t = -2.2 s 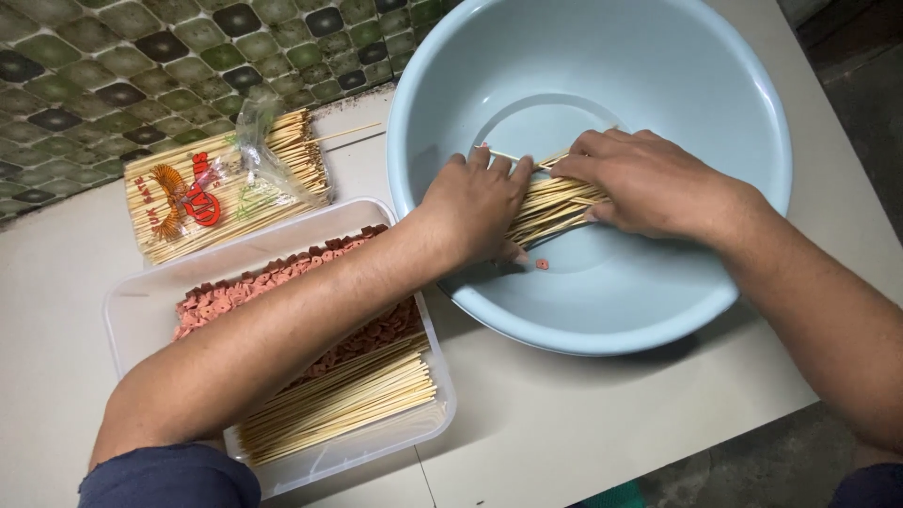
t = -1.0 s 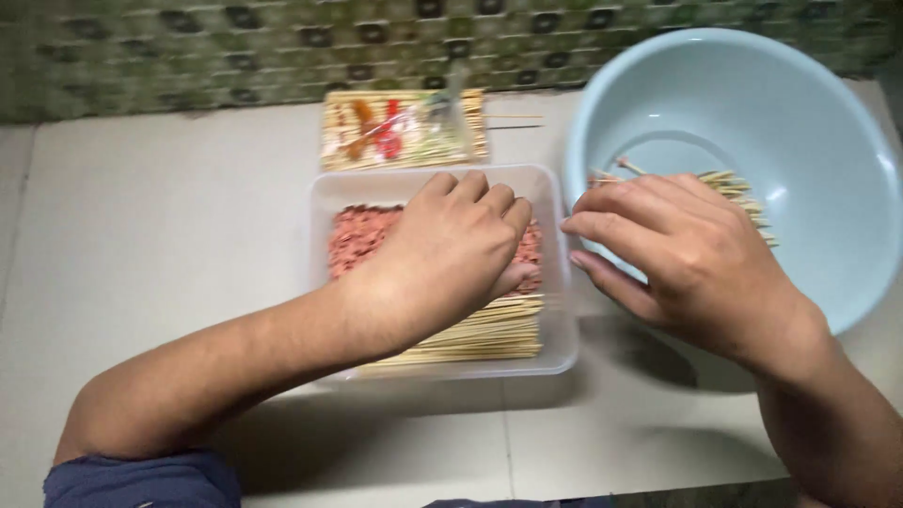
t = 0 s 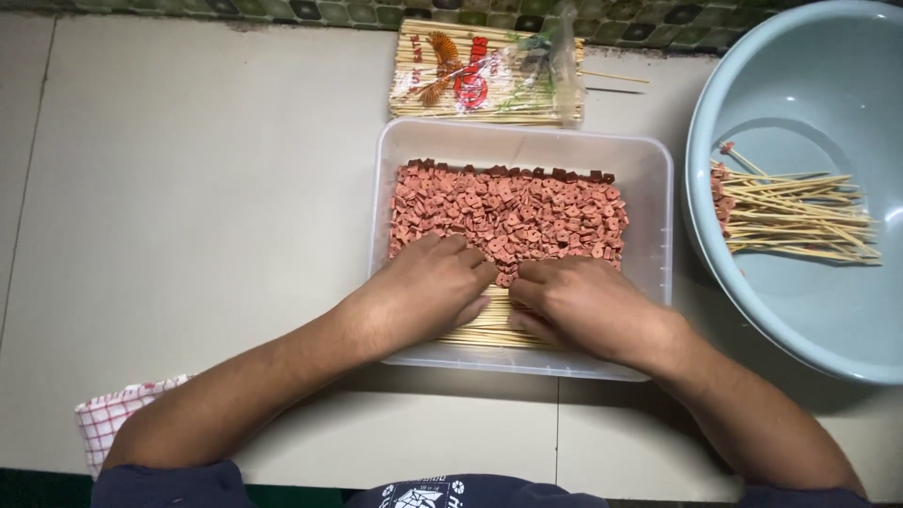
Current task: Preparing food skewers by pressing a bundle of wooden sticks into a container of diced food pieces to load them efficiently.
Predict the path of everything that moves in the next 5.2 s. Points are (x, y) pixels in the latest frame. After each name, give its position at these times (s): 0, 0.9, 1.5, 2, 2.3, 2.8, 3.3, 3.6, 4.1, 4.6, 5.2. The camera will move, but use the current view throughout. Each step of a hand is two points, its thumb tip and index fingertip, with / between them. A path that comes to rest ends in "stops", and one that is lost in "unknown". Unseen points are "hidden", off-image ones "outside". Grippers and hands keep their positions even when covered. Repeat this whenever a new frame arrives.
single wooden skewer: hidden hidden (567, 270) (598, 260) (610, 255) (605, 257) stops
left hand: (479, 303)/(475, 279) (476, 321)/(473, 292) (489, 277)/(485, 263) (489, 248)/(494, 238) (470, 277)/(489, 261) (471, 270)/(480, 264) (476, 272)/(486, 270) (471, 281)/(480, 271) (483, 238)/(481, 224) (489, 243)/(496, 218) (495, 251)/(503, 227)
right hand: (524, 316)/(527, 303) (533, 312)/(532, 303) (527, 275)/(530, 272) (531, 254)/(534, 244) (546, 237)/(544, 231) (545, 238)/(542, 232) (542, 242)/(543, 238) (542, 236)/(544, 232) (547, 238)/(547, 234) (542, 240)/(544, 236) (539, 242)/(539, 240)

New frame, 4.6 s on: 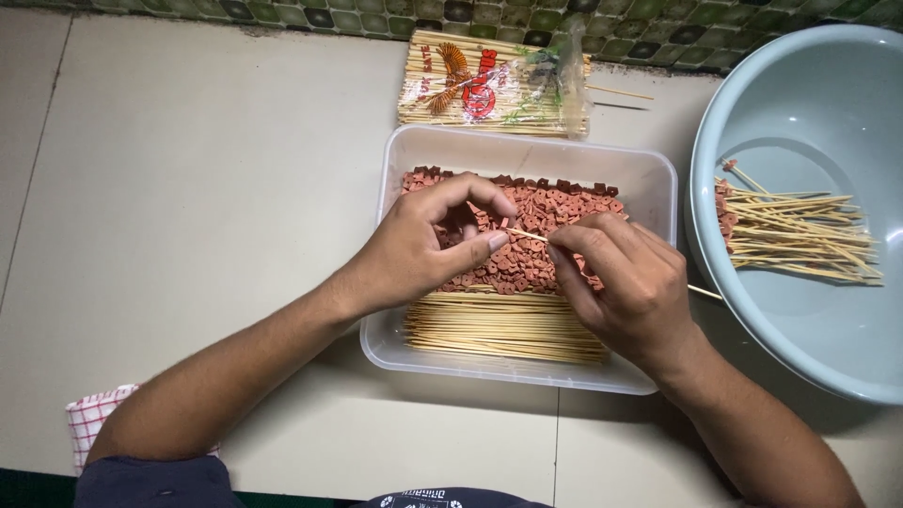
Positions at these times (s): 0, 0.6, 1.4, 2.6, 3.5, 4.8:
single wooden skewer: (615, 262) (611, 264) (587, 248) (531, 193) (531, 183) (531, 183)
left hand: (497, 242)/(505, 216) (502, 251)/(512, 225) (472, 230)/(469, 219) (430, 192)/(442, 179) (483, 253)/(486, 227) (487, 290)/(484, 271)
right hand: (551, 241)/(554, 237) (548, 243)/(548, 241) (552, 239)/(551, 231) (568, 234)/(543, 209) (556, 241)/(539, 210) (537, 294)/(536, 287)

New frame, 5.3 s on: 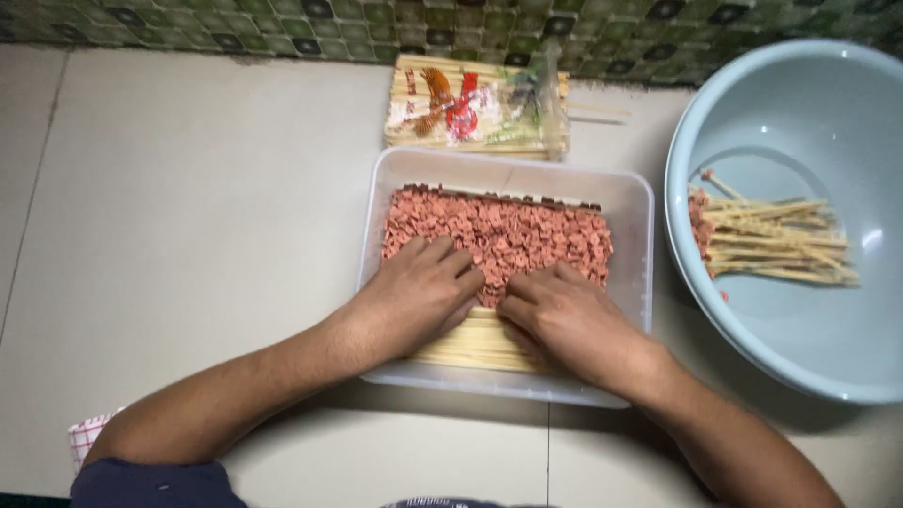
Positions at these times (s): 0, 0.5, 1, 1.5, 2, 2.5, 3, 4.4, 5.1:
single wooden skewer: hidden hidden hidden hidden (530, 303) (570, 265) (600, 280) stops
left hand: (468, 302)/(466, 284) (470, 312)/(469, 291) (465, 314)/(465, 292) (466, 320)/(466, 293) (477, 302)/(472, 286) (455, 248)/(453, 236) (477, 272)/(476, 247) (468, 269)/(477, 254) (486, 270)/(491, 247)
right hand: (516, 328)/(514, 319) (524, 313)/(520, 297) (522, 327)/(516, 307) (528, 321)/(523, 312) (530, 307)/(524, 301) (542, 260)/(543, 254) stops

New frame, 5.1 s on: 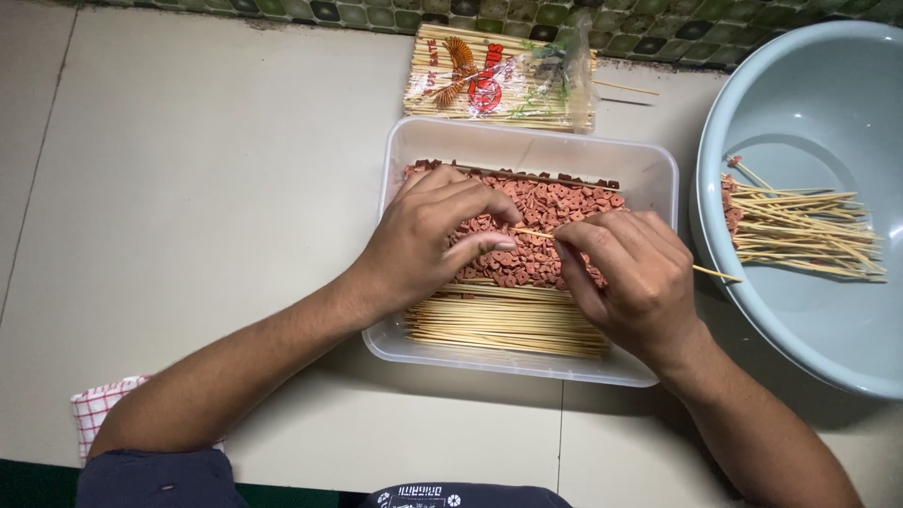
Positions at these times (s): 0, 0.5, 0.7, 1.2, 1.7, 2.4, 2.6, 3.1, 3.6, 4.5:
single wooden skewer: (626, 254) (628, 245) (628, 246) (630, 247) (629, 249) (625, 245) (614, 235) (535, 187) stops
left hand: (506, 242)/(513, 218) (510, 244)/(516, 215) (511, 242)/(517, 213) (509, 242)/(512, 217) (514, 250)/(512, 219) (501, 235)/(500, 224) (491, 230)/(487, 225) (428, 184)/(428, 179) (425, 175)/(425, 172) (440, 176)/(444, 164)
right hand: (561, 239)/(563, 233) (562, 239)/(565, 235) (561, 242)/(566, 237) (562, 240)/(567, 238) (555, 242)/(559, 240) (559, 238)/(562, 236) (558, 235)/(559, 228) (590, 210)/(576, 199) (575, 226)/(556, 194) (572, 230)/(553, 202)

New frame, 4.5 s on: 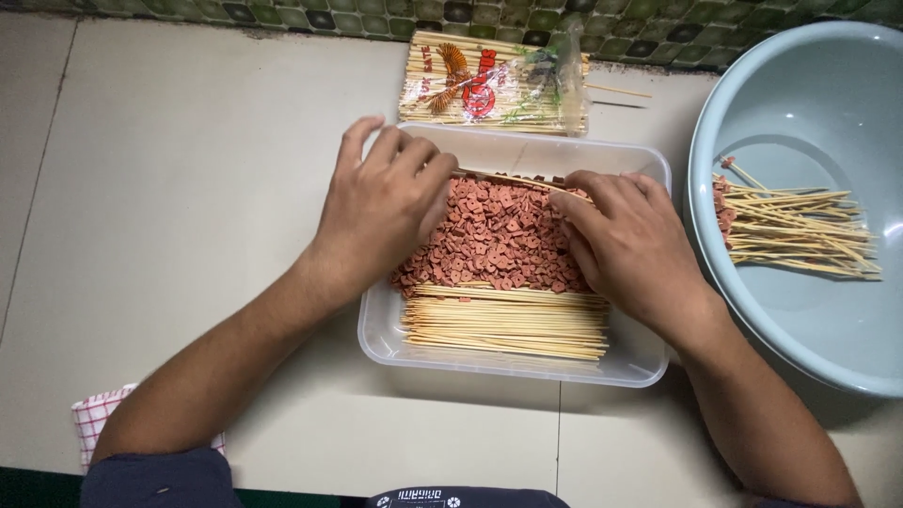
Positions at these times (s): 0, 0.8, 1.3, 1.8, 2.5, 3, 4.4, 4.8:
single wooden skewer: hidden hidden hidden hidden (565, 274) (584, 262) (623, 277) (621, 274)
left hand: (438, 178)/(442, 165) (483, 281)/(481, 270) (475, 293)/(478, 277) (477, 300)/(476, 280) (498, 277)/(489, 262) (459, 241)/(455, 229) (453, 259)/(452, 242) (479, 243)/(473, 237)
right hand: (570, 230)/(551, 202) (524, 296)/(529, 292) (531, 314)/(535, 299) (536, 298)/(536, 295) (528, 275)/(523, 273) (549, 254)/(549, 249) (539, 267)/(533, 254) (547, 259)/(539, 243)

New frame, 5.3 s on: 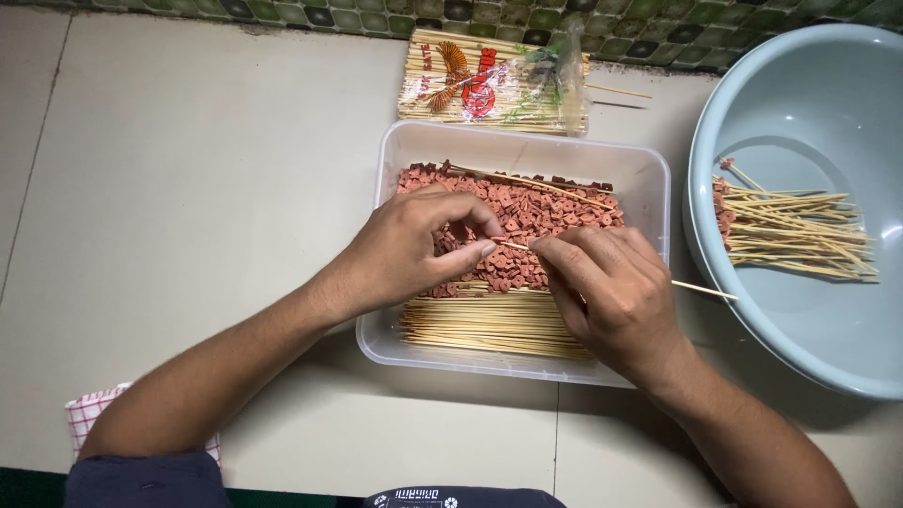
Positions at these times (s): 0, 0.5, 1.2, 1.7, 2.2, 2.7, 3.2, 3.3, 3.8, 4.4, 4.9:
single wooden skewer: (617, 268) (617, 269) (618, 269) (619, 269) (618, 269) (617, 270) (616, 270) (615, 270) (616, 270) (616, 269) (573, 217)
left hand: (483, 248)/(485, 241) (484, 249)/(487, 239) (492, 262)/(487, 244) (486, 253)/(486, 241) (485, 257)/(485, 239) (488, 265)/(485, 250) (483, 255)/(486, 250) (482, 255)/(487, 249) (487, 253)/(489, 246) (486, 255)/(488, 246) (456, 214)/(453, 210)
right hand: (547, 258)/(537, 241) (547, 257)/(537, 244) (546, 259)/(536, 245) (548, 256)/(538, 245) (545, 260)/(535, 246) (539, 267)/(533, 253) (539, 265)/(530, 249) (539, 265)/(530, 249) (540, 263)/(532, 247) (540, 257)/(531, 254) (595, 224)/(584, 217)

